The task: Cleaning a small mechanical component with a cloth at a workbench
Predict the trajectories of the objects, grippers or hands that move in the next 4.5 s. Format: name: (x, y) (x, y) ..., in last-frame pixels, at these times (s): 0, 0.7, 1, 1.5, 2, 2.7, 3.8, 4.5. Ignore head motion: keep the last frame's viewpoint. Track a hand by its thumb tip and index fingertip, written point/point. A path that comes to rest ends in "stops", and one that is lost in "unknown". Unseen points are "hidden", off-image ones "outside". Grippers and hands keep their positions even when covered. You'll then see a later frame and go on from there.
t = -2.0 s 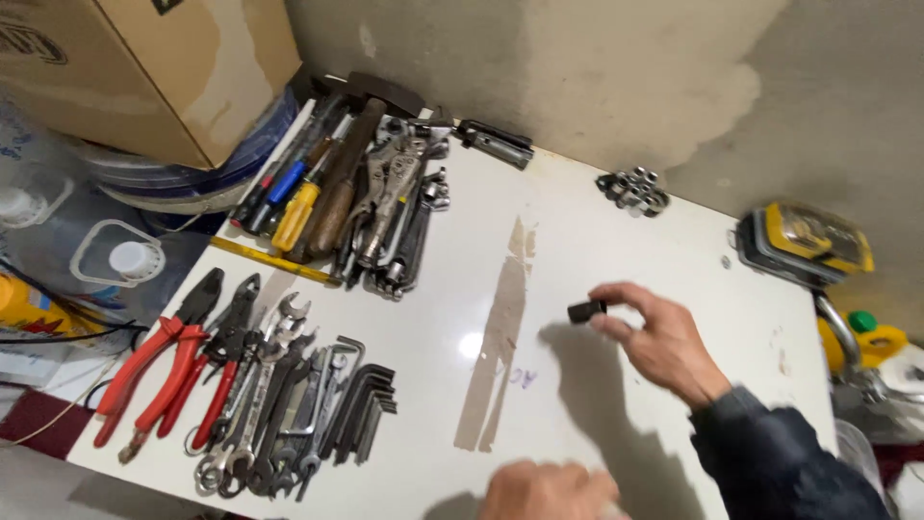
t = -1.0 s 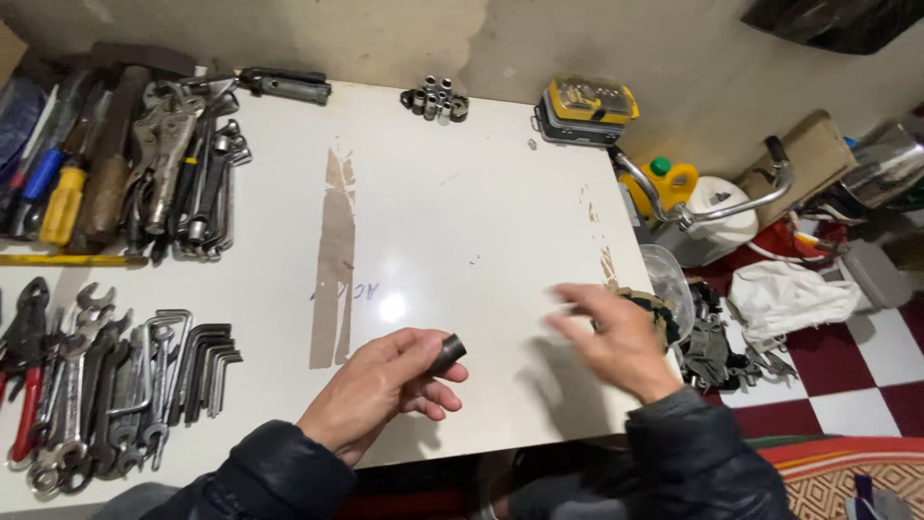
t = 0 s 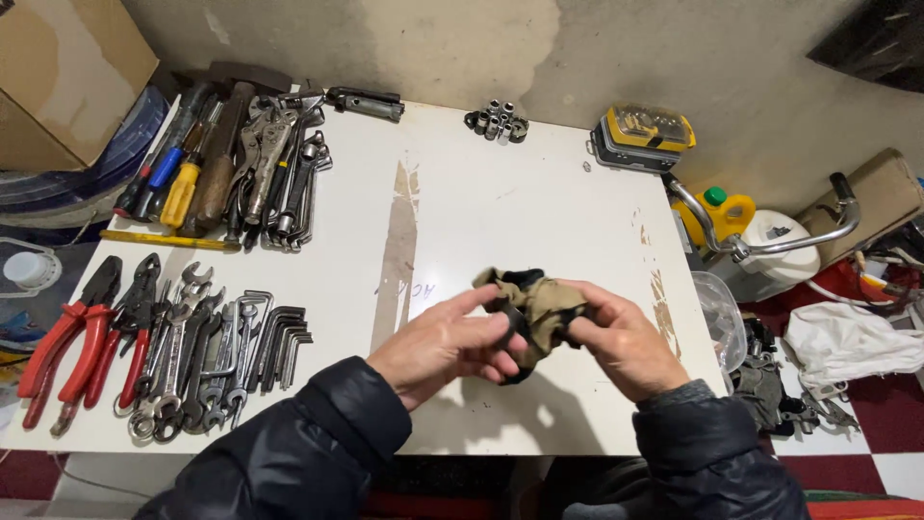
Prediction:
small dark metal socket: (504, 328) (461, 304) (458, 296) hidden hidden hidden hidden hidden
tan and black striped cloth: (534, 313) (523, 310) (559, 305) (490, 315) (493, 336) (515, 360) (511, 340) (505, 362)
left hand: (508, 317)/(504, 299) (460, 302)/(464, 310) (453, 277)/(461, 302) (459, 295)/(469, 305) (458, 297)/(462, 320) (475, 315)/(470, 324) (490, 305)/(478, 315) (483, 324)/(467, 319)
right hand: (560, 323)/(544, 280) (583, 302)/(572, 289) (599, 275)/(587, 268) (491, 314)/(483, 271) (491, 344)/(488, 285) (505, 332)/(495, 306) (500, 306)/(488, 298) (492, 313)/(479, 309)

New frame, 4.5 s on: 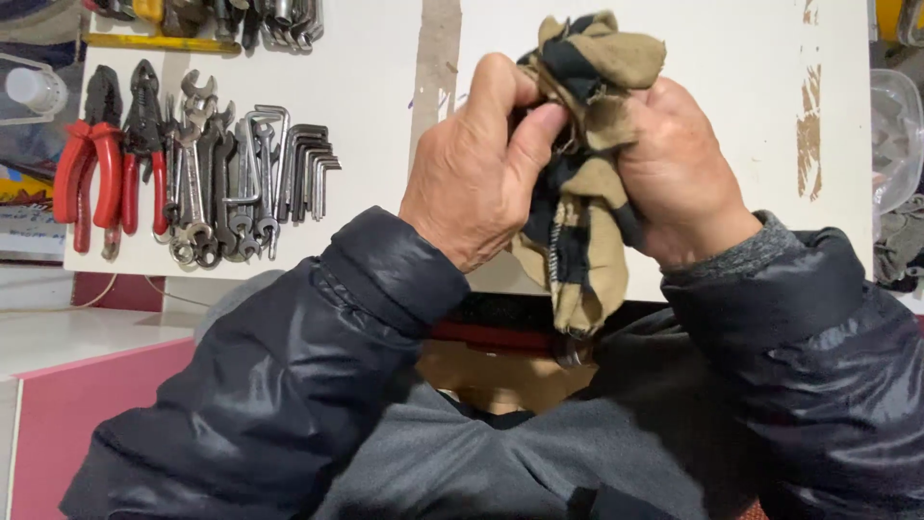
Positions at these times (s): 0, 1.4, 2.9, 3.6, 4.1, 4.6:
tan and black striped cloth: (580, 166) (565, 170) (556, 134) (564, 121) (552, 123) (542, 115)
left hand: (550, 114)/(526, 108) (548, 119)/(523, 122) (534, 87)/(528, 132) (557, 110)/(573, 127) (552, 119)/(566, 131) (554, 132)/(584, 110)
right hand: (565, 98)/(545, 93) (555, 78)/(538, 97) (572, 138)/(558, 90) (572, 113)/(573, 80) (587, 140)/(589, 77) (577, 162)/(570, 95)

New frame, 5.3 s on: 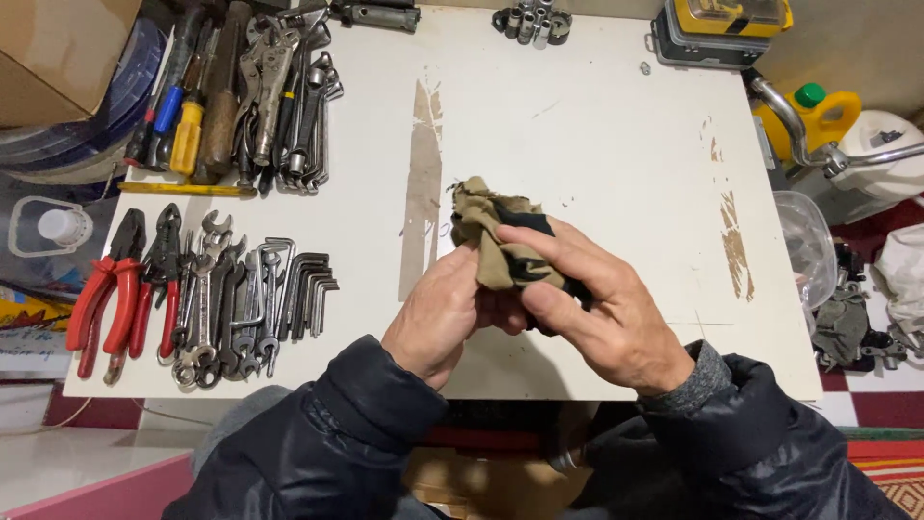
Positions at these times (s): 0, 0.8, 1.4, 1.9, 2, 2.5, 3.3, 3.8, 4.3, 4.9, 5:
small dark metal socket: hidden (504, 245) (509, 249) (503, 254) (509, 242) (531, 274) (475, 220) (496, 243) (513, 251) (535, 260) (528, 252)
tan and black striped cloth: (504, 241) (533, 255) (538, 254) (532, 261) (548, 256) (570, 263) (598, 236) (533, 263) (550, 259) (567, 279) (569, 270)
left hand: (506, 249)/(532, 265) (498, 217)/(517, 249) (503, 225)/(517, 254) (504, 228)/(512, 262) (497, 223)/(516, 251) (533, 262)/(540, 262) (472, 208)/(488, 220) (495, 224)/(512, 234) (513, 223)/(530, 241) (534, 243)/(544, 271) (524, 236)/(534, 258)
right hand: (526, 293)/(502, 230) (537, 229)/(533, 185) (541, 226)/(531, 196) (532, 232)/(514, 196) (558, 204)/(543, 181) (609, 191)/(565, 202) (700, 169)/(680, 184) (517, 311)/(524, 290) (576, 255)/(566, 241) (577, 227)/(556, 216) (580, 230)/(553, 206)

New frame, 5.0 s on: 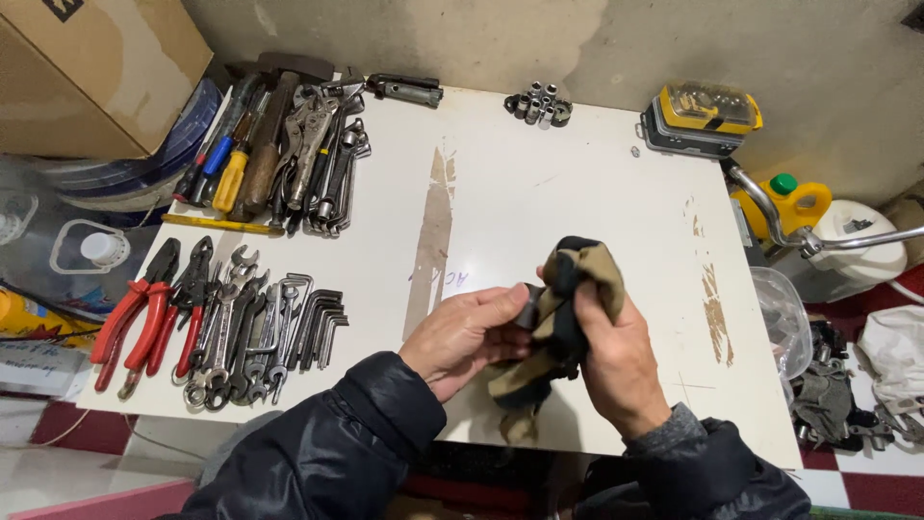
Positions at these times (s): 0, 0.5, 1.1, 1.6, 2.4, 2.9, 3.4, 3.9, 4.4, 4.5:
tan and black striped cloth: (564, 325) (555, 325) (558, 329) (556, 320) (541, 326) (540, 332) (559, 328) (588, 325) (557, 322) (560, 327)
left hand: (526, 291)/(534, 311) (526, 290)/(522, 317) (531, 305)/(546, 313) (534, 306)/(538, 326) (520, 296)/(531, 310) (516, 285)/(531, 309) (525, 297)/(548, 295) (527, 301)/(549, 302) (523, 304)/(528, 306) (537, 314)/(537, 300)
right hand: (575, 290)/(552, 267) (556, 294)/(538, 263) (551, 307)/(547, 274) (551, 313)/(539, 281) (527, 329)/(530, 275) (529, 328)/(527, 279) (559, 314)/(550, 261) (605, 273)/(581, 275) (541, 311)/(533, 299) (545, 307)/(540, 288)

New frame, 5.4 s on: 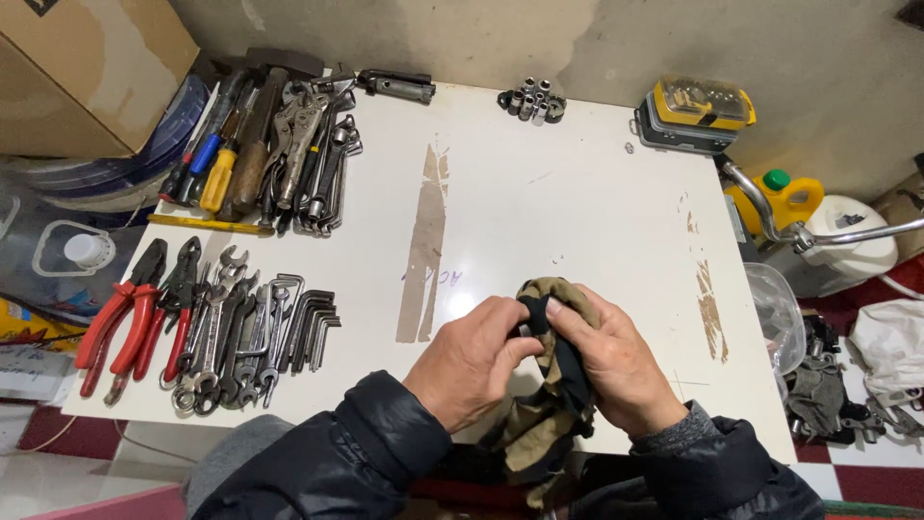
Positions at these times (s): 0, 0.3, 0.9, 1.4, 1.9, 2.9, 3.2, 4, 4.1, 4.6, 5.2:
small dark metal socket: (525, 331) (529, 328) (536, 322) (466, 11) (499, 315) hidden hidden hidden hidden hidden hidden
tan and black striped cloth: (557, 373) (556, 341) (551, 371) (576, 202) (586, 271) (536, 317) (538, 330) (550, 313) (546, 347) (557, 314) (561, 322)
left hand: (533, 340)/(524, 333) (537, 328)/(528, 328) (542, 332)/(534, 320) (456, 15)/(451, 28) (488, 299)/(504, 324) (511, 294)/(524, 307) (521, 302)/(532, 307) (527, 300)/(531, 322) (537, 308)/(527, 310) (539, 301)/(538, 327) (548, 307)/(542, 312)
right hand: (551, 303)/(529, 292) (555, 315)/(551, 312) (553, 286)/(537, 284) (593, 174)/(599, 178) (628, 211)/(598, 218) (567, 301)/(521, 279) (539, 315)/(530, 303) (546, 294)/(552, 322) (554, 276)/(546, 309) (558, 302)/(571, 325) (570, 282)/(574, 307)

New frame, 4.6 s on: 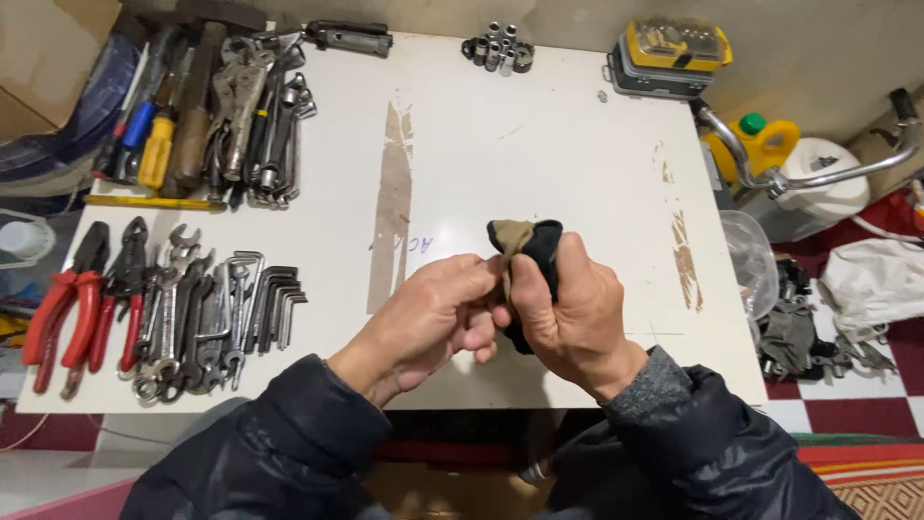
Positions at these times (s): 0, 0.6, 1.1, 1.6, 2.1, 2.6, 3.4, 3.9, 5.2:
small dark metal socket: hidden hidden (491, 252) (508, 265) (507, 266) (507, 268) hidden hidden (506, 285)
left hand: (503, 258)/(505, 286) (511, 264)/(508, 269) (480, 234)/(499, 261) (495, 254)/(505, 276) (494, 254)/(512, 282) (499, 254)/(515, 287) (500, 265)/(513, 278) (495, 267)/(511, 278) (503, 262)/(511, 294)
right hand: (522, 258)/(537, 281) (534, 236)/(541, 262) (552, 208)/(525, 221) (545, 212)/(520, 208) (530, 234)/(513, 223) (533, 229)/(515, 218) (521, 259)/(500, 235) (522, 264)/(499, 238) (534, 244)/(518, 228)

